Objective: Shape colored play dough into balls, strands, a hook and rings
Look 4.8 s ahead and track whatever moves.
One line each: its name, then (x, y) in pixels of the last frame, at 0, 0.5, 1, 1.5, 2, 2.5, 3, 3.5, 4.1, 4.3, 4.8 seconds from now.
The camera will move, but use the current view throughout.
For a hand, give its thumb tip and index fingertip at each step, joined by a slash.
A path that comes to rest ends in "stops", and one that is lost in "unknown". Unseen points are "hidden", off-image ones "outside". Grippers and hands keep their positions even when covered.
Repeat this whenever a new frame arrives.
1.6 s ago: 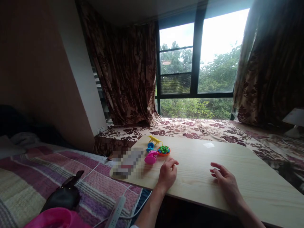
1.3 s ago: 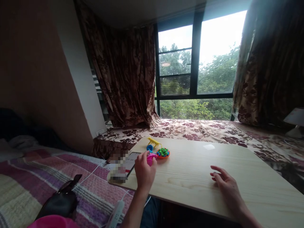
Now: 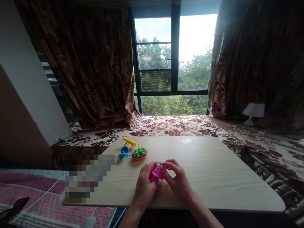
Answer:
pink plastic toy: (158, 172) (156, 172) (158, 172) (157, 172) (158, 172) (158, 172) (157, 172) (158, 172) (159, 173) (159, 173) (145, 171)
left hand: (155, 175)/(158, 163) (157, 173)/(154, 170) (160, 174)/(159, 169) (160, 174)/(159, 175) (161, 174)/(160, 173) (162, 174)/(160, 174) (161, 175)/(161, 171) (161, 176)/(160, 177) (162, 177)/(161, 174) (162, 177)/(162, 176) (142, 167)/(143, 169)
right hand: (165, 171)/(162, 166) (165, 172)/(163, 171) (167, 170)/(165, 172) (170, 167)/(167, 169) (167, 171)/(164, 170) (170, 167)/(168, 169) (164, 173)/(161, 170) (165, 169)/(163, 170) (167, 170)/(162, 174) (166, 170)/(163, 173) (161, 157)/(159, 157)

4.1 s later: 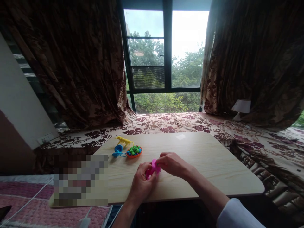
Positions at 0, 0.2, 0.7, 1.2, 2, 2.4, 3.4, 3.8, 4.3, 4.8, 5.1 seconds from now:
pink plastic toy: (154, 168) (154, 168) (140, 167) (139, 163) stops
orange bowl of colored beads: (134, 152) (134, 152) (134, 152) (134, 152) (131, 154) (130, 150) (160, 159) (159, 158) (157, 157) stops
left hand: (156, 171)/(156, 169) (157, 171)/(157, 170) (136, 163)/(138, 166) (124, 159)/(123, 159) (133, 156)/(129, 151) (133, 152)/(127, 144) (160, 159)/(155, 149) (159, 159)/(156, 149) (169, 161)/(171, 154) (170, 164)/(174, 157) (170, 165)/(174, 159)
right hand: (162, 164)/(157, 169) (161, 164)/(158, 168) (156, 153)/(153, 153) (133, 146)/(130, 146) (134, 150)/(130, 150) (135, 146)/(131, 145) (176, 153)/(174, 152) (177, 156)/(175, 153) (175, 158)/(173, 156) stops

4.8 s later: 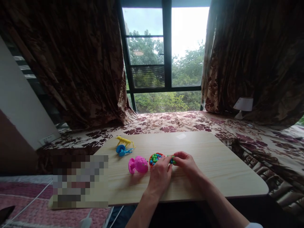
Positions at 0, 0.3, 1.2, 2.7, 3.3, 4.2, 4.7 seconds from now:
bunch of green beads: (171, 161) (172, 161) (173, 162) (180, 160) (178, 167) hidden hidden
left hand: (170, 165)/(174, 158) (170, 166)/(174, 160) (169, 165)/(171, 158) (169, 163)/(167, 157) (162, 168)/(161, 163) (162, 170)/(161, 161) (154, 166)/(154, 161)
right hand: (175, 158)/(175, 156) (175, 159)/(174, 156) (174, 163)/(170, 158) (178, 160)/(174, 158) (176, 169)/(173, 166) (164, 165)/(158, 169) (164, 161)/(160, 161)

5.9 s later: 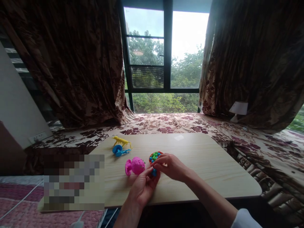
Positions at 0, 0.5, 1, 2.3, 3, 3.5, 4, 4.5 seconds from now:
orange bowl of colored beads: (156, 158) (156, 158) (156, 158) (156, 158) (157, 161) (158, 161) (159, 162) (161, 163)
blue plastic toy: (119, 151) (119, 151) (120, 151) hidden (124, 153) (153, 170) stops
left hand: (153, 168)/(153, 162) (129, 158)/(131, 152) (121, 153)/(120, 152) unknown
right hand: (158, 165)/(154, 167) (157, 158)/(153, 159) (160, 155)/(158, 157) (165, 143)/(161, 138) (158, 165)/(156, 163) (160, 164)/(159, 165) (161, 163)/(161, 166) (163, 161)/(159, 162)

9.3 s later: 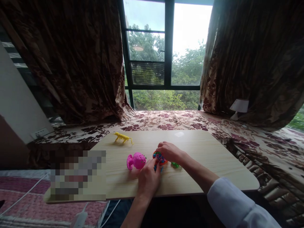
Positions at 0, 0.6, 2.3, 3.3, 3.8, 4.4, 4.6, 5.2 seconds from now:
orange bowl of colored beads: (160, 159) (160, 159) (165, 156) stops
blue plastic toy: (155, 167) (156, 167) (157, 158) (153, 158) (159, 157) (159, 157) (158, 157) (156, 158)
left hand: (159, 163)/(161, 161) (159, 163)/(161, 159) (161, 155)/(161, 150) (160, 154)/(159, 151) (165, 155)/(164, 154) (165, 156)/(164, 158) (165, 155)/(164, 153) (163, 156)/(162, 155)
right hand: (162, 153)/(158, 155) (162, 153)/(159, 155) (165, 151)/(161, 151) (166, 150)/(165, 150) (166, 152)/(165, 150) (166, 151)/(164, 151) (166, 149)/(164, 149) (179, 156)/(177, 154)

